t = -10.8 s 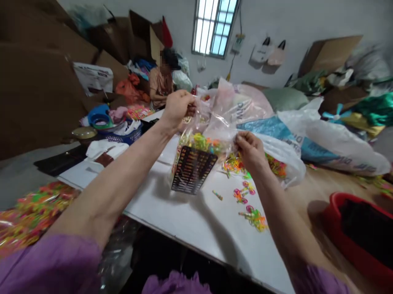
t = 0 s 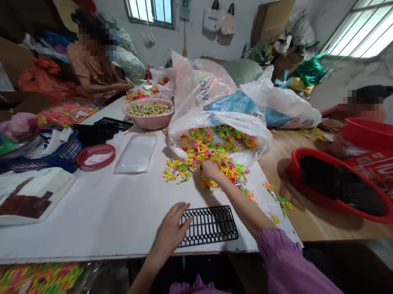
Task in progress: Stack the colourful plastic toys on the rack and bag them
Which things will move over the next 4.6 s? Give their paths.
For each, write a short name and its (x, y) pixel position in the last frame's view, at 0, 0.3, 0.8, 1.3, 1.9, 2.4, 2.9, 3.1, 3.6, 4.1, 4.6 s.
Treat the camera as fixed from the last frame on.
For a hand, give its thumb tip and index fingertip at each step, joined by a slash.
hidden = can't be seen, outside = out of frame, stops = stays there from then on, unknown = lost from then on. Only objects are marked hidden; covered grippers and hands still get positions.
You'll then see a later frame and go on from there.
black slotted plastic rack: (206, 225) (204, 227) (204, 227) (210, 222) (202, 226) (201, 218) (202, 216) (203, 213) (203, 219) (200, 226) (200, 224)
yellow-green plastic toy: hidden (188, 192) (185, 211) (185, 205) (174, 213) stops
orange, yellow and pink plastic toy: hidden hidden hidden hidden (204, 181) (213, 176) (193, 222) (181, 229) (174, 241) (168, 245) (171, 243)
left hand: (190, 217)/(191, 205) (184, 192)/(181, 184) (180, 214)/(171, 196) (185, 241)/(185, 229) (181, 242)/(182, 230) (180, 237)/(178, 226) (181, 239)/(179, 221) (176, 239)/(179, 223) (172, 242)/(176, 225) (169, 249)/(174, 230) (170, 248)/(173, 230)
right hand: (202, 169)/(201, 168) (195, 184)/(196, 183) (189, 213)/(193, 211) (180, 213)/(180, 211) (198, 197)/(198, 195) (221, 176)/(221, 173) (180, 229)/(180, 226) (179, 234)/(177, 232) (184, 229)/(180, 226) (205, 167)/(202, 166) (192, 200)/(190, 199)

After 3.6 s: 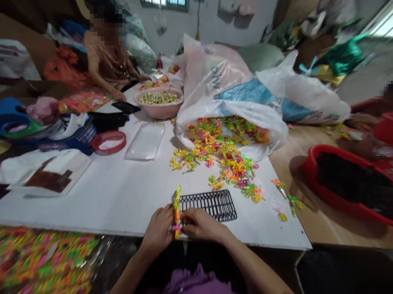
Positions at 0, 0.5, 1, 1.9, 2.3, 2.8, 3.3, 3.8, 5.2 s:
black slotted plastic rack: (206, 207) (203, 213) (203, 212) (208, 207) (210, 206) (211, 211) (206, 207) (204, 195) (196, 191)
yellow and orange toy with pink wheel: hidden hidden (192, 180) (187, 184) (194, 189) (186, 192) (179, 195) (176, 186) (168, 184)
yellow plastic toy bicycle: hidden hidden (217, 180) (217, 180) (217, 180) (217, 180) (213, 180) hidden (172, 199)
left hand: (175, 224)/(180, 210) (172, 230)/(178, 214) (174, 229)/(177, 214) (187, 195)/(179, 199) (182, 193)/(187, 187) (190, 197)/(190, 192) (182, 199)/(182, 196) (177, 192)/(178, 190) (173, 211)/(175, 212)
right hand: (187, 214)/(183, 211) (212, 157)/(209, 157) (197, 188)/(195, 187) (190, 195)/(189, 192) (190, 196)/(188, 194) (188, 199)/(186, 195) (219, 176)/(218, 175) unknown

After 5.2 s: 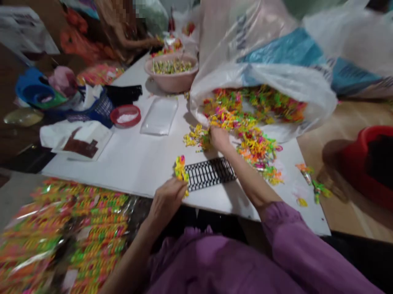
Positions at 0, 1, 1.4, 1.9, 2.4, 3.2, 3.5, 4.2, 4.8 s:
black slotted plastic rack: (209, 173) (214, 177) (209, 178) (209, 178) (214, 177) (214, 190) (209, 180) (214, 182) (207, 180)
pink and yellow plastic toy bicycle: hidden (222, 144) (199, 154) (225, 157) (194, 167) (187, 175) (184, 164) hidden hidden
yellow toy bicycle with pink trim: hidden hidden hidden hidden hidden (204, 157) (213, 148) (199, 174) (192, 192)
left hand: (186, 190)/(188, 191) (191, 193)/(191, 188) (198, 165)/(191, 152) (192, 162)/(188, 149) (190, 167)/(194, 165) (190, 182)/(192, 181) (188, 171)/(189, 170) (209, 173)/(202, 169) (184, 198)/(192, 191)
right hand: (212, 140)/(211, 136) (226, 151)/(229, 149) (209, 166)/(210, 164) (209, 169)/(212, 171) (193, 171)/(191, 169) (212, 154)/(210, 153) (212, 158)/(211, 158) (198, 188)/(202, 185) (194, 195)/(190, 195)

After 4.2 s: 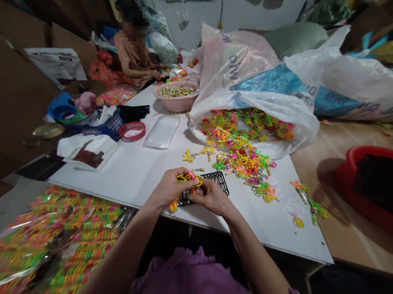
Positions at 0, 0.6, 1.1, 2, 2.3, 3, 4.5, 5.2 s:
black slotted plastic rack: (204, 188) (201, 188) (201, 188) (199, 194) (196, 194) (196, 189) (196, 194) (192, 178)
yellow toy bicycle with pink trim: (190, 179) (185, 199) (180, 194) (174, 206) (171, 206) hidden hidden hidden
yellow plastic toy bicycle: (189, 155) (189, 155) (189, 155) (189, 155) (189, 155) (191, 164) hidden hidden
yellow plastic toy bicycle: (209, 152) (209, 152) (209, 152) (209, 152) (209, 152) (209, 152) (209, 150) (186, 175)
left hand: (200, 179)/(195, 176) (177, 204)/(185, 198) (182, 208)/(187, 201) (165, 199)/(170, 190) (158, 188)/(158, 179) (176, 180)/(179, 179) (178, 185)/(182, 183) (186, 176)/(185, 166)
right hand: (190, 193)/(193, 191) (187, 203)/(184, 203) (186, 206)/(183, 206) (181, 202)/(174, 190) (198, 178)/(193, 172) (193, 170)/(192, 168) (205, 159)/(205, 159) (187, 187)/(194, 186)

